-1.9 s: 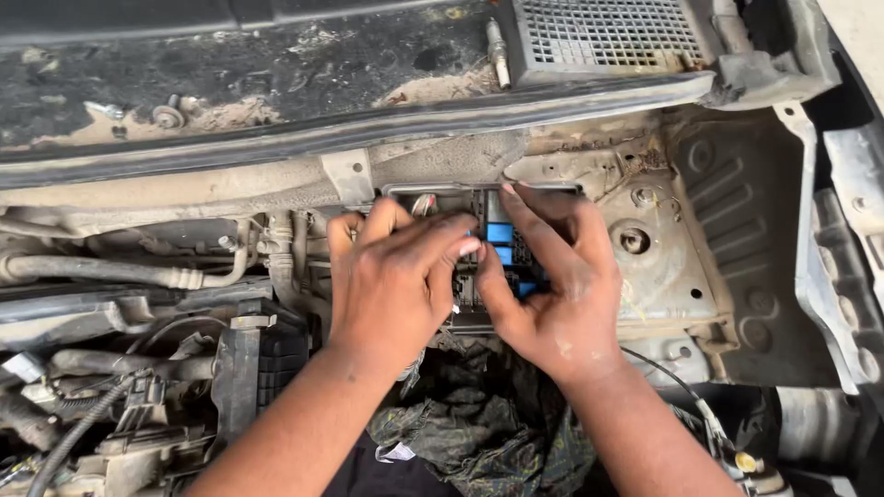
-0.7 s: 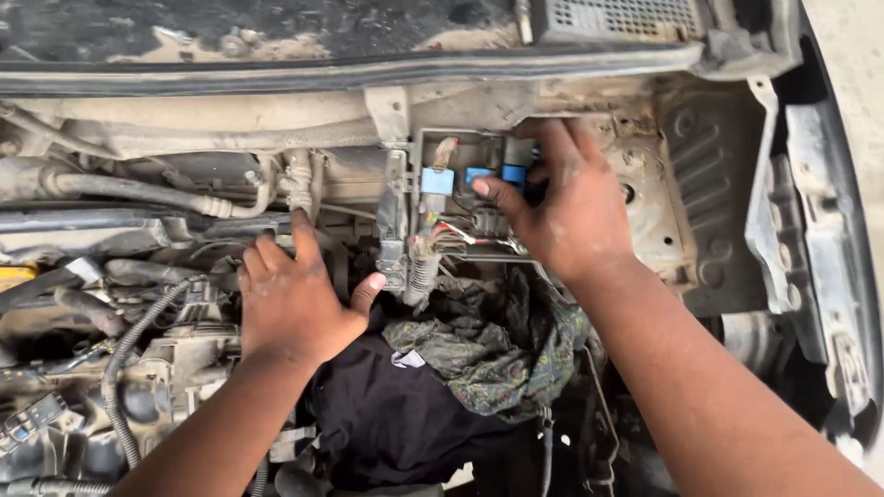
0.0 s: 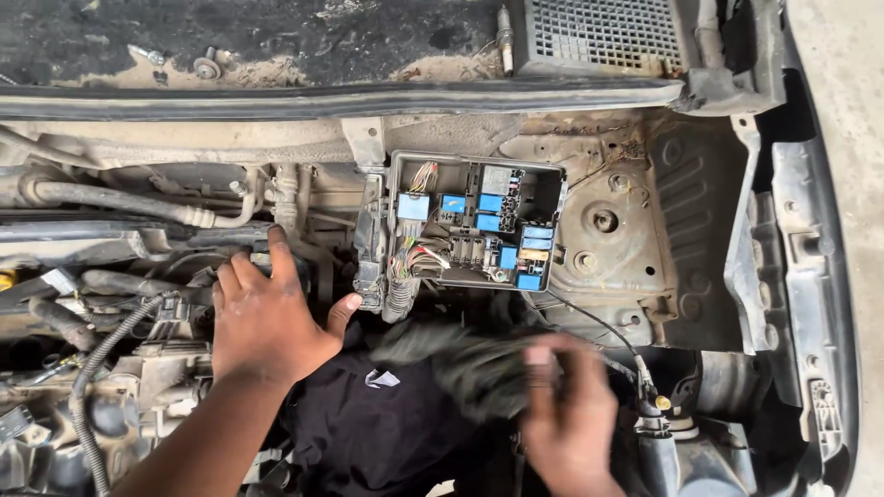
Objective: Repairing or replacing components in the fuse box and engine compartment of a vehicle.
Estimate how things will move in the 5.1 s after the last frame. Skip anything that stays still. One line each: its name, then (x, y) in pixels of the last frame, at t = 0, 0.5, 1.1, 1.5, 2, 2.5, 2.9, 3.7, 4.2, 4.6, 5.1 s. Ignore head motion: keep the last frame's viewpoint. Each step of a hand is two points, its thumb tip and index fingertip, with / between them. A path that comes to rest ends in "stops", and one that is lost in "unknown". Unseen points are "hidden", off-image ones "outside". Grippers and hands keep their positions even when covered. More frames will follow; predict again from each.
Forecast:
green patterned rag: (467, 366) (496, 347) (498, 337) (592, 318) (551, 355) (554, 334) (554, 338) (515, 357) (523, 378) (594, 307) (526, 366)
small blue relay: (528, 282) (528, 282) (530, 279) (676, 238) (456, 292) (422, 297) (388, 318) (462, 325) (471, 320) (439, 329) (429, 325)
left hand: (352, 299)/(265, 228) (353, 299)/(264, 231) (355, 294)/(268, 229) (352, 298)/(266, 232) (359, 305)/(272, 236) (401, 320)/(376, 304) (395, 327)/(379, 300) (450, 310)/(457, 286) (465, 321)/(446, 293) (394, 318)/(402, 314) (404, 317)/(406, 309)
right hand: (516, 359)/(524, 350) (510, 285)/(543, 302) (505, 286)/(546, 300) (676, 241)/(662, 267) (466, 303)/(453, 332) (420, 326)/(445, 315) (433, 368)/(445, 330) (482, 314)/(466, 298) (482, 302)/(482, 301) (490, 332)/(480, 312) (490, 313)/(488, 309)

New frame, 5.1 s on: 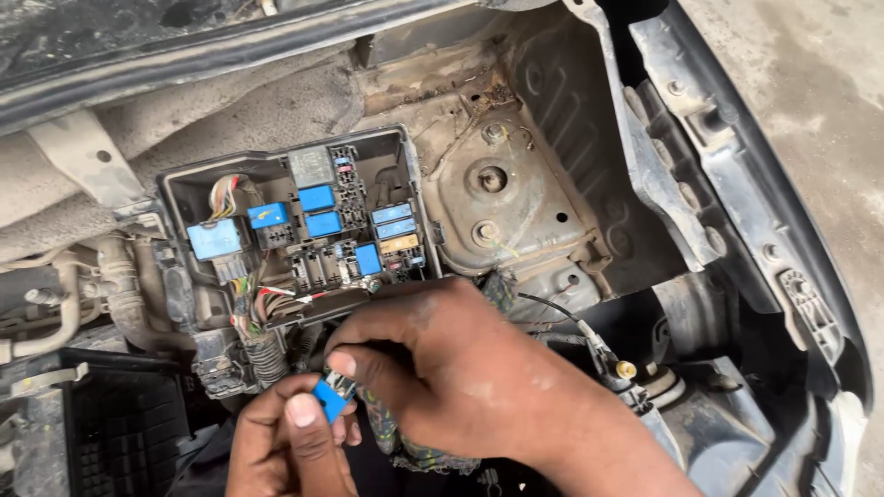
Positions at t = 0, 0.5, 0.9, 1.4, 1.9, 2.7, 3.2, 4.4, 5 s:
green patterned rag: (421, 445) (419, 437) (419, 435) (432, 440) (427, 449) (428, 443) (441, 440) (485, 462) (489, 431)
small blue relay: (330, 399) (337, 401) (347, 401) (365, 405) (381, 409) (385, 398) (382, 398) (369, 374) (452, 317)
left hand: (286, 403)/(294, 388) (327, 407)/(325, 392) (330, 415)/(322, 406) (343, 408)/(335, 401) (349, 415)/(341, 410) (402, 412)/(391, 397) (368, 404)/(322, 390) (345, 395)/(364, 365) (458, 399)/(434, 363)
right hand: (347, 373)/(347, 366) (337, 385)/(311, 374) (340, 372)/(338, 377) (382, 379)/(371, 375) (381, 391)/(363, 382) (389, 378)/(389, 359) (392, 384)/(388, 373) (424, 398)/(400, 358) (459, 358)/(442, 301)

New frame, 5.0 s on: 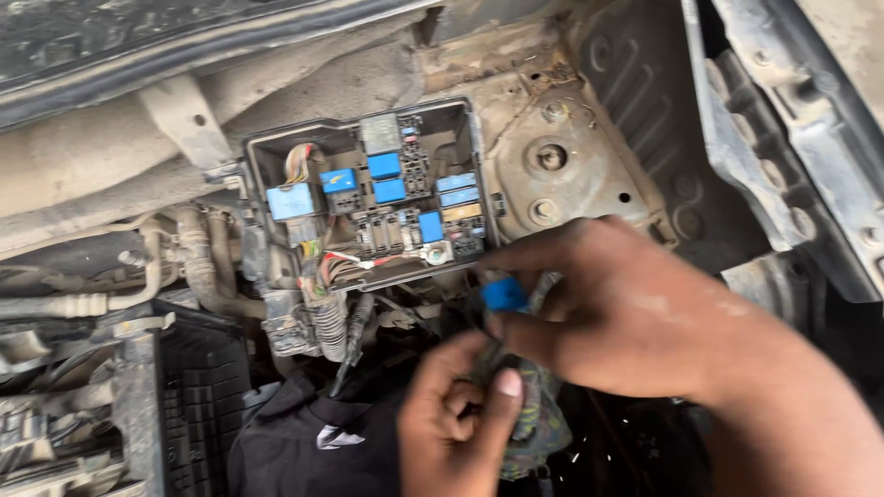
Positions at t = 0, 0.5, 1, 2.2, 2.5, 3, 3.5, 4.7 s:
green patterned rag: (532, 414) (521, 382) (520, 384) (517, 376) (513, 377) (511, 382) (441, 455) outside
small blue relay: (504, 295) (495, 260) (472, 266) hidden hidden hidden hidden hidden
left hand: (502, 380)/(479, 344) (513, 383)/(502, 399) (518, 392)/(504, 398) (518, 388)/(509, 399) (520, 391)/(509, 399) (521, 400)/(505, 410) (396, 433)/(404, 435) outside
right hand: (510, 335)/(494, 279) (508, 291)/(504, 251) (476, 288)/(495, 261) (461, 263)/(486, 241) (456, 254)/(483, 242) (461, 259)/(497, 219) (460, 267)/(499, 211) (485, 273)/(490, 280)

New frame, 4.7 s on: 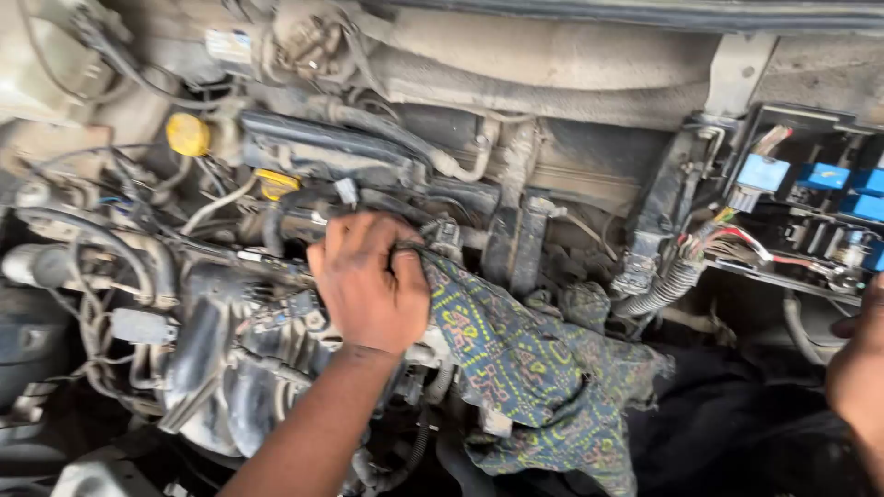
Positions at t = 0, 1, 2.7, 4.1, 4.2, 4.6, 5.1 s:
green patterned rag: (539, 380) (484, 382) (677, 321) (764, 302) (773, 310) (775, 303) (772, 302)
left hand: (407, 251)/(414, 242) (413, 251)/(402, 240) (682, 199)/(683, 162) (860, 135)/(862, 95) (858, 136)/(859, 97) (847, 142)/(868, 96) (852, 143)/(866, 105)
right hand: (873, 306)/(850, 315) (456, 228)/(463, 244) outside outside outside outside outside

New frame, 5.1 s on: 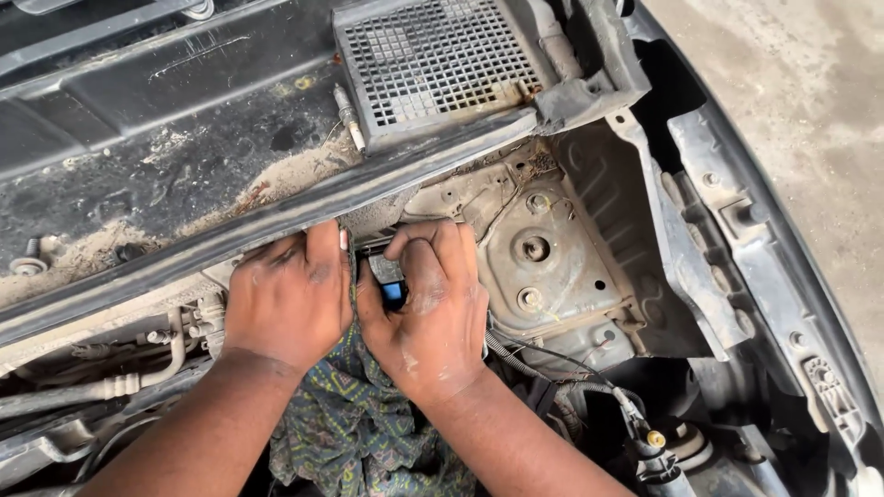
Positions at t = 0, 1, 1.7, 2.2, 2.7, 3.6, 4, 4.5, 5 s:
green patterned rag: (345, 421) (344, 420) (355, 418) (356, 410) (375, 419) (388, 422) (460, 416) (446, 409) (446, 421)
grey cube relay: (385, 268) (386, 263) (391, 262) (390, 261) (402, 259) (425, 274) (419, 288) (421, 312) (423, 317)
left hand: (341, 248)/(327, 218) (341, 242)/(326, 238) (343, 242)/(328, 228) (348, 242)/(333, 227) (349, 244)/(331, 233) (349, 237)/(342, 236) (400, 308)/(394, 312) (381, 300)/(389, 311) (390, 313)/(399, 320)
right hand: (369, 271)/(396, 262) (367, 269)/(399, 247) (368, 264)/(406, 265) (369, 264)/(404, 269) (373, 260)/(419, 266) (448, 307)/(433, 256) (444, 318)/(431, 266) (442, 345)/(435, 294) (443, 357)/(435, 305)

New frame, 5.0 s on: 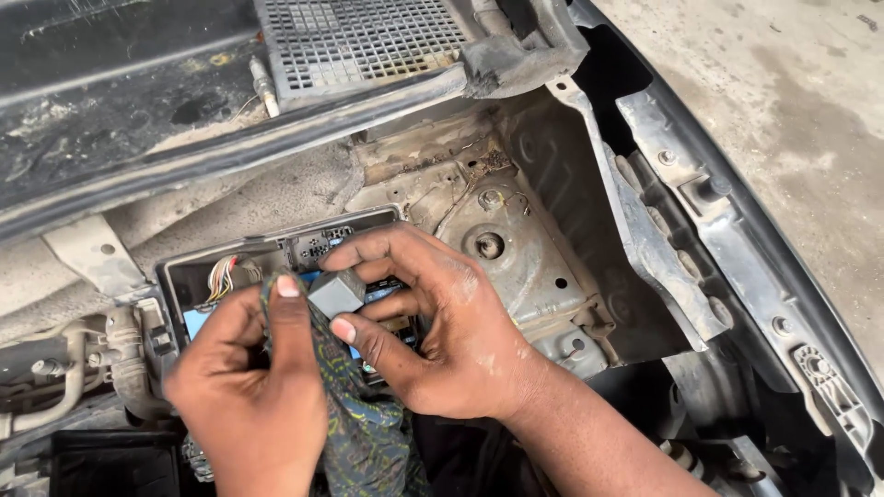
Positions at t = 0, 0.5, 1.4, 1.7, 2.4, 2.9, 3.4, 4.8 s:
green patterned rag: (359, 421) (358, 410) (340, 412) (331, 417) (339, 410) (340, 412) (339, 409) (337, 423)
grey cube relay: (336, 294) (330, 295) (320, 312) (319, 295) (325, 310) (335, 313) (318, 308) (332, 316)
left hand: (289, 285)/(304, 297) (303, 308)/(306, 291) (277, 307)/(293, 300) (266, 318)/(280, 307) (304, 310)/(313, 300) (319, 309)/(316, 309) (286, 311)/(305, 301) (320, 325)/(324, 299)
right hand: (343, 328)/(332, 262) (335, 320)/(316, 262) (327, 312)/(312, 293) (326, 311)/(313, 281) (347, 357)/(304, 277) (348, 355)/(305, 273) (346, 348)/(309, 277) (319, 361)/(318, 292)

